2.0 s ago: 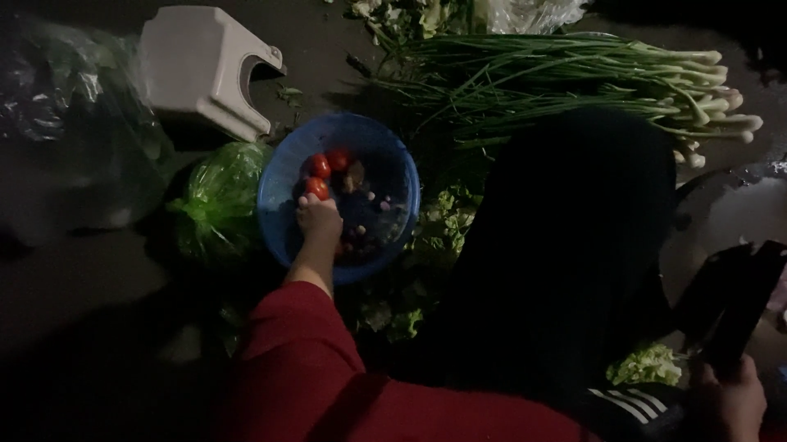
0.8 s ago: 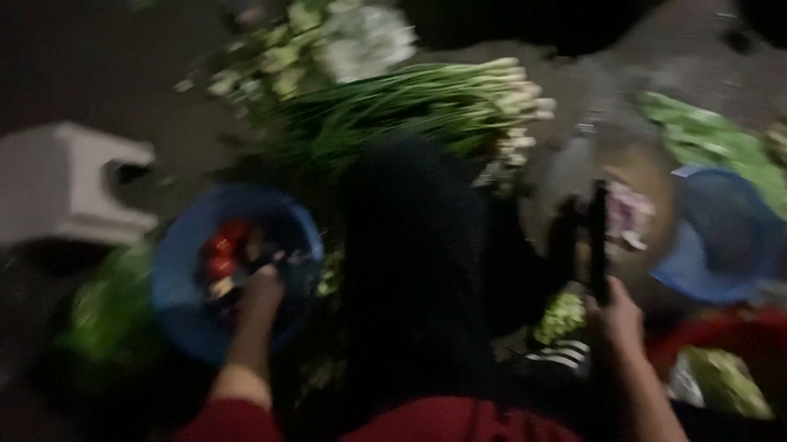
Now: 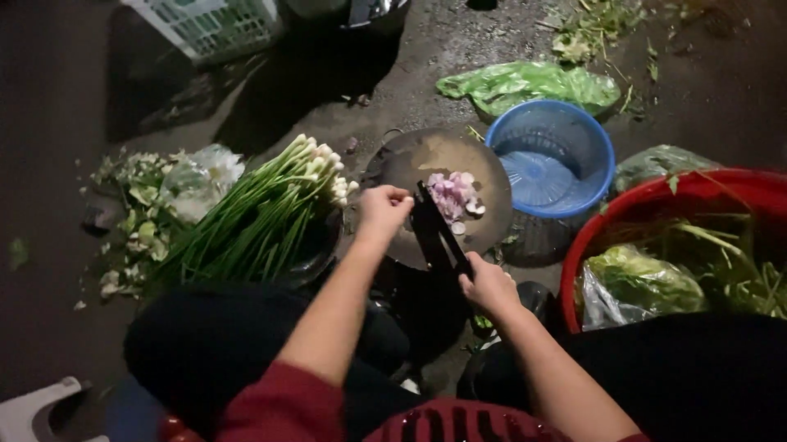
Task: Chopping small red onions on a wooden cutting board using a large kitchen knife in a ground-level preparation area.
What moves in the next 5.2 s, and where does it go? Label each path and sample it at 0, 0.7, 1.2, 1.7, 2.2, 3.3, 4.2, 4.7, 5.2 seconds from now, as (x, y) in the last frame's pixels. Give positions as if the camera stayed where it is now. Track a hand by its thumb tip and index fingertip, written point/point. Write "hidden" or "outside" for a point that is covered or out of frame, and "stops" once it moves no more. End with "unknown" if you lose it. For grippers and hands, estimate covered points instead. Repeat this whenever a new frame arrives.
left hand: (409, 202)/(408, 194) (413, 218)/(416, 214) (415, 220)/(417, 223) (411, 212)/(411, 215) (409, 210)/(410, 210) (416, 214)/(418, 208) (413, 208)/(416, 212) stops

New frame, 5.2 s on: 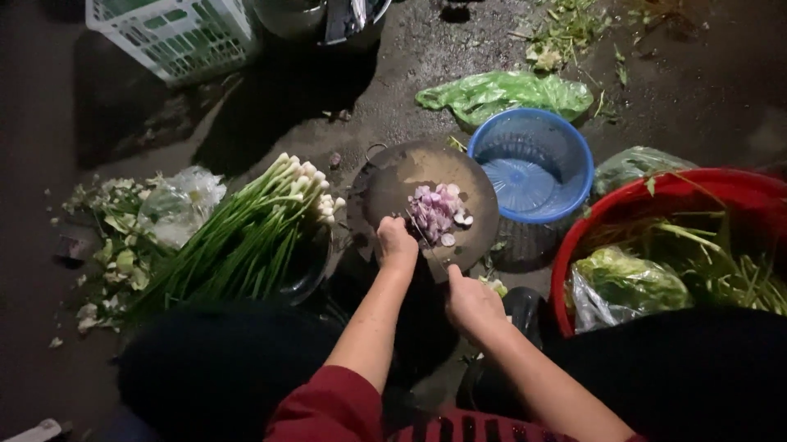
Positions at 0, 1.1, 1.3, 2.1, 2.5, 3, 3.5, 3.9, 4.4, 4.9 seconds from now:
left hand: (396, 221)/(401, 224) (400, 228)/(406, 228) (396, 227)/(402, 229) (398, 228)/(404, 230) (397, 230)/(403, 232) (395, 233)/(400, 235) (387, 235)/(391, 219) (392, 227)/(393, 221) (400, 241)/(402, 233) (403, 236)/(404, 238)

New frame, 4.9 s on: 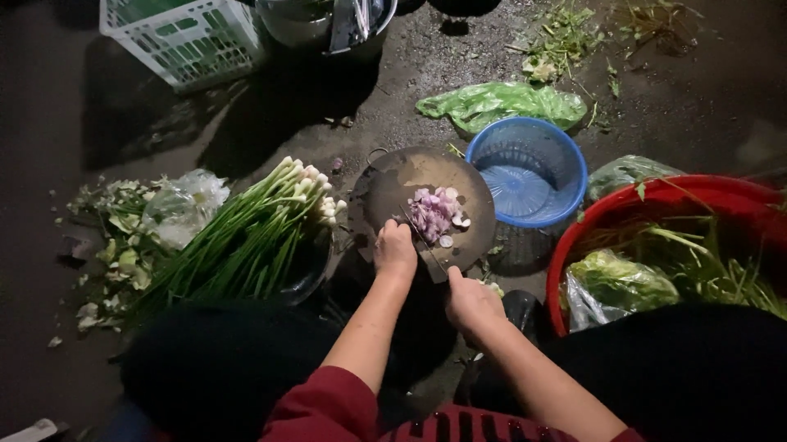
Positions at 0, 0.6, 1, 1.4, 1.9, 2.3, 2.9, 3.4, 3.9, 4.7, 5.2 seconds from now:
right hand: (452, 302)/(454, 288) (451, 290)/(449, 275) (454, 297)/(451, 284) (456, 298)/(450, 270) (451, 297)/(449, 287) (457, 295)/(452, 284) (452, 299)/(448, 283) (450, 300)/(452, 289) (455, 294)/(451, 278) (443, 296)/(445, 300) (454, 296)/(449, 286)

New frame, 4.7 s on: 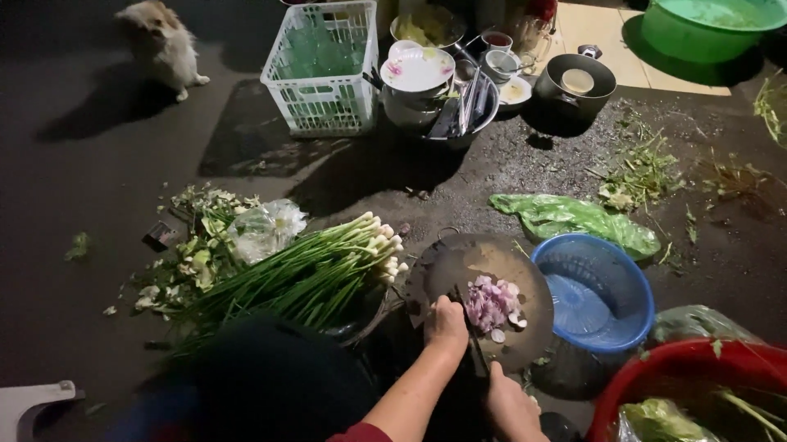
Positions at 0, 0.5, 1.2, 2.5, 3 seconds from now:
large kitchen knife: (471, 329) (473, 328) (481, 326) (520, 328) (510, 329)
pile of chopped red onion: (493, 303) (493, 303) (493, 303) (501, 302) (501, 287)
left hand: (446, 316)/(450, 317) (452, 311)/(453, 311) (456, 316)/(459, 317) (475, 306)/(480, 294) (489, 300)/(487, 284)
right hand: (492, 384)/(492, 390) (501, 389)/(496, 377) (506, 392)/(504, 385) (535, 366)/(541, 362) (516, 370)/(535, 338)

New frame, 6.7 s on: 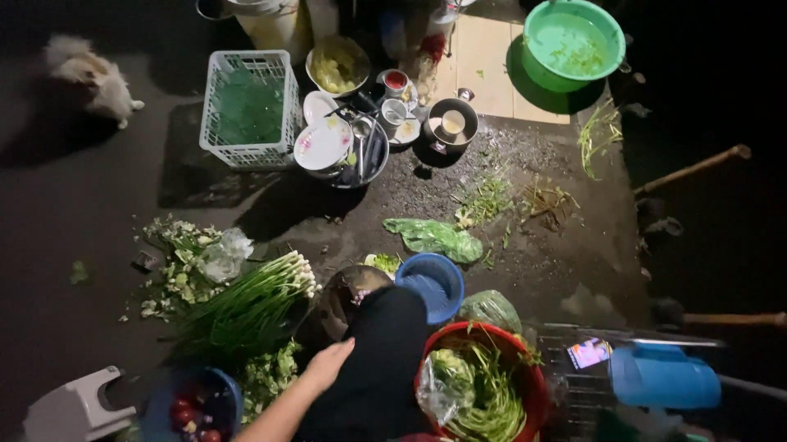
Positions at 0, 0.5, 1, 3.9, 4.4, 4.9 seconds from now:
small empty white bowl: hidden hidden hidden (391, 83) (393, 94) (475, 77)
left hand: (351, 341)/(351, 347) (351, 288)/(343, 306) (375, 163)/(369, 172) unknown

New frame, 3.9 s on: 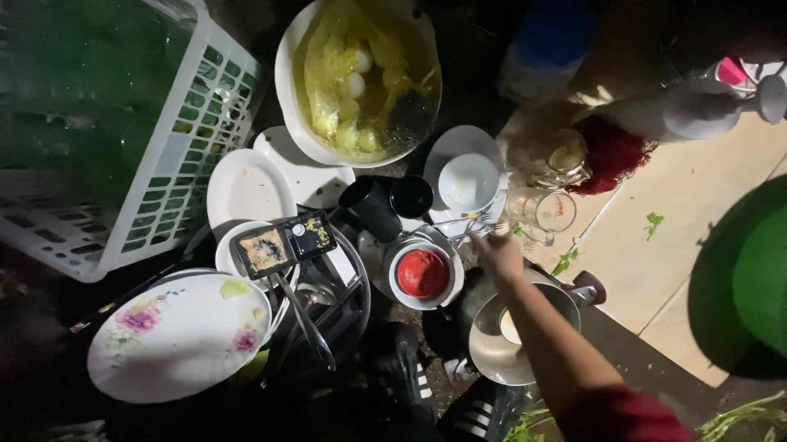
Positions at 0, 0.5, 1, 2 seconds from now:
small empty white bowl: (469, 182) (468, 179) (655, 329) (565, 349)
right hand: (466, 238)/(473, 255) (475, 200)/(478, 207) (666, 358)/(655, 363) (581, 348)/(586, 354)

